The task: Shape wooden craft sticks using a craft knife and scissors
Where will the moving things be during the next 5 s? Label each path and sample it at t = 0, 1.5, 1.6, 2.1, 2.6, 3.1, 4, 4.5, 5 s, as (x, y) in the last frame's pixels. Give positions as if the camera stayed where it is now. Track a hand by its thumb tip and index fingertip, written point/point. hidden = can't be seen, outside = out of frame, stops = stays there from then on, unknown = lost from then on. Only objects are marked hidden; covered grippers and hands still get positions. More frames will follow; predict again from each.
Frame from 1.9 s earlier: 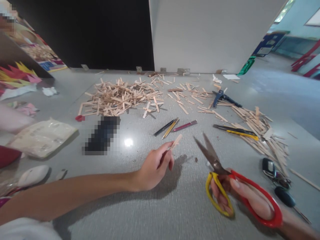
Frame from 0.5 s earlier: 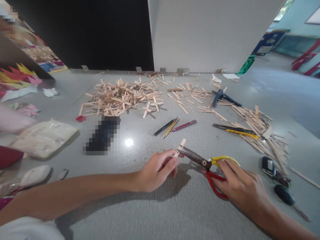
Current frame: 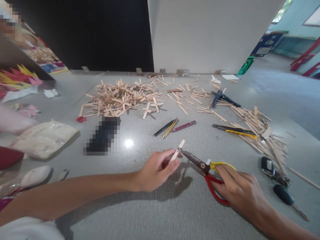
scissors with red and yellow handles: (208, 170) (209, 165) (209, 166) (209, 170) (220, 161) (226, 164) (212, 182) (211, 187) (211, 187)
left hand: (182, 159)/(176, 169) (177, 153)/(184, 163) (178, 153)/(185, 161) (176, 152)/(185, 158) (173, 150)/(179, 155) (176, 151)/(176, 152) (175, 156)/(183, 156) (174, 153)/(179, 160) (175, 155)/(181, 162)
right hand: (212, 174)/(213, 174) (209, 169)/(214, 166) (212, 171)/(215, 168) (207, 171)/(213, 181) (209, 164)/(217, 173) (229, 156)/(217, 190) (214, 171)/(216, 213) (220, 190)/(214, 216) (220, 189)/(215, 217)

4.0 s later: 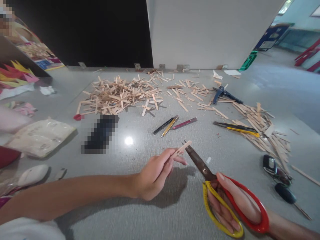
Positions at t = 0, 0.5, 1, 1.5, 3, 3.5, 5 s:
scissors with red and yellow handles: (213, 181) (211, 187) (211, 186) (211, 185) (211, 183) (212, 185) (205, 191)
left hand: (174, 155)/(183, 155) (174, 151)/(179, 159) (174, 154)/(181, 160) (174, 154)/(178, 166) (175, 154)/(178, 159) (175, 158)/(177, 159) (177, 161)/(175, 162)
right hand: (215, 170)/(216, 212) (221, 190)/(214, 215) (221, 189)/(215, 216) (212, 186)/(222, 219) (218, 181)/(216, 212) (216, 179)/(217, 216) (203, 191)/(210, 221)

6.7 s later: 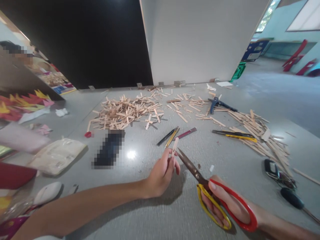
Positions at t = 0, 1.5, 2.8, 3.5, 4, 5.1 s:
scissors with red and yellow handles: (204, 183) (203, 187) (204, 186) (205, 184) (205, 183) (209, 179)
left hand: (177, 155)/(176, 160) (180, 160)/(177, 163) (177, 157)/(177, 165) (173, 157)/(174, 166) (170, 160)/(171, 168) (173, 157)/(172, 165)
right hand: (205, 179)/(208, 208) (198, 181)/(208, 215) (201, 184)/(212, 212) (202, 178)/(210, 210) (201, 180)/(215, 208) (205, 174)/(218, 205)

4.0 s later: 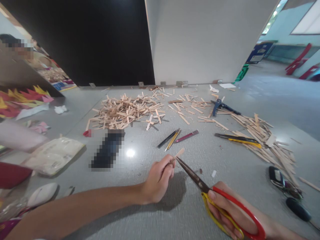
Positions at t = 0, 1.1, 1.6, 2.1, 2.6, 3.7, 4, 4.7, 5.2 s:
scissors with red and yellow handles: (207, 191) (212, 186) (212, 192) (211, 193) (213, 193) (213, 192) (213, 192) (213, 193) (212, 176)
left hand: (171, 164)/(172, 172) (174, 161)/(173, 170) (176, 161)/(177, 167) (176, 162)/(176, 173) (177, 163)/(172, 178) (174, 163)/(171, 177) (174, 163)/(172, 177) (174, 164)/(174, 177) (173, 159)/(177, 159)
right hand: (204, 188)/(217, 217) (208, 181)/(221, 214) (213, 188)/(216, 218) (212, 190)/(220, 221) (214, 187)/(227, 223) (211, 186)/(228, 221) (221, 183)/(223, 221) (217, 185)/(225, 220) (213, 168)/(218, 203)

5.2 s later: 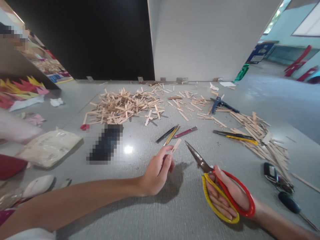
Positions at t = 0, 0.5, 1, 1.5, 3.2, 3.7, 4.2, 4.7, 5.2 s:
scissors with red and yellow handles: (209, 171) (222, 163) (223, 155) (222, 160) (226, 142) stops
notched wooden craft stick: (174, 147) (176, 158) (179, 157) (179, 158) (180, 157) (176, 154) (164, 149) stops
plain wooden craft stick: hidden hidden hidden hidden (269, 122) (196, 178) (200, 172) (199, 168) (194, 165)
black pen: (166, 135) (166, 135) (166, 135) (166, 135) (166, 135) (166, 135) (166, 135) (169, 128) (200, 167)
left hand: (171, 154)/(175, 154) (174, 161)/(179, 159) (167, 162)/(184, 150) (173, 169)/(183, 167) (175, 165)/(185, 165) (172, 164)/(180, 161) (160, 141)/(159, 143) (160, 134)/(162, 137) (186, 179)/(190, 176)
right hand: (211, 163)/(214, 196) (211, 162)/(212, 179) (211, 151)/(215, 171) (205, 159)/(223, 171) (270, 128)/(261, 125) (206, 174)/(195, 176) (207, 168)/(196, 165) (208, 166)/(199, 164) (207, 165)/(201, 161)

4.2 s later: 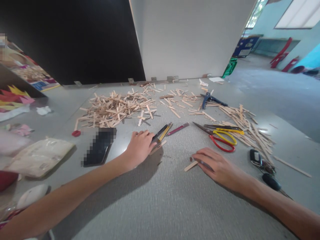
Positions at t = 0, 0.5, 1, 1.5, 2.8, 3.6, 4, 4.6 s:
plain wooden craft stick: (193, 165) (191, 161) (186, 159) (184, 160) (169, 170) (183, 155) (189, 149) hidden
black pen: (159, 133) (161, 127) (191, 160) (218, 161) (219, 165) (216, 163) (217, 162) (219, 161)
slim maroon craft knife: (178, 129) (178, 129) (178, 129) (178, 129) (178, 129) (178, 124) (176, 123) (176, 114)
left hand: (154, 140)/(153, 142) (152, 133)/(155, 135) (178, 172)/(183, 169) (178, 177)/(187, 169) (165, 166)/(161, 178) (180, 127)/(179, 123) (182, 147)/(185, 152) (174, 119)/(174, 119)
right hand: (199, 160)/(189, 159) (199, 157)/(191, 157) (198, 157)/(192, 154) (204, 147)/(196, 143) (201, 153)/(194, 148) (201, 151)/(194, 148) (202, 149)/(195, 146) (204, 146)/(197, 145)

